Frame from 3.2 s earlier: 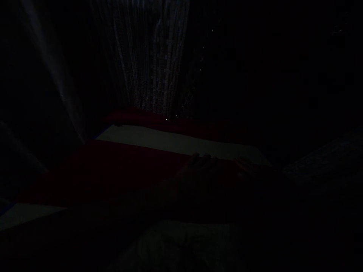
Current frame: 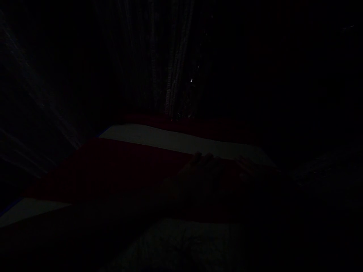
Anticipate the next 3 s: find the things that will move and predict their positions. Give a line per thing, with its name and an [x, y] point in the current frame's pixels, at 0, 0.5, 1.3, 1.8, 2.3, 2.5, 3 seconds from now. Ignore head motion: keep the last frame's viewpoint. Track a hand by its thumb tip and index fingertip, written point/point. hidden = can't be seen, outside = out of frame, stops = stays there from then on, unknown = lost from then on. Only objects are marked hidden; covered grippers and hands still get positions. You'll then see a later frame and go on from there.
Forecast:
right hand: [233, 176]/[232, 163] [236, 176]/[231, 161] [232, 178]/[233, 164] [243, 179]/[233, 165] [237, 174]/[235, 161] [230, 176]/[232, 160] [240, 178]/[232, 168]

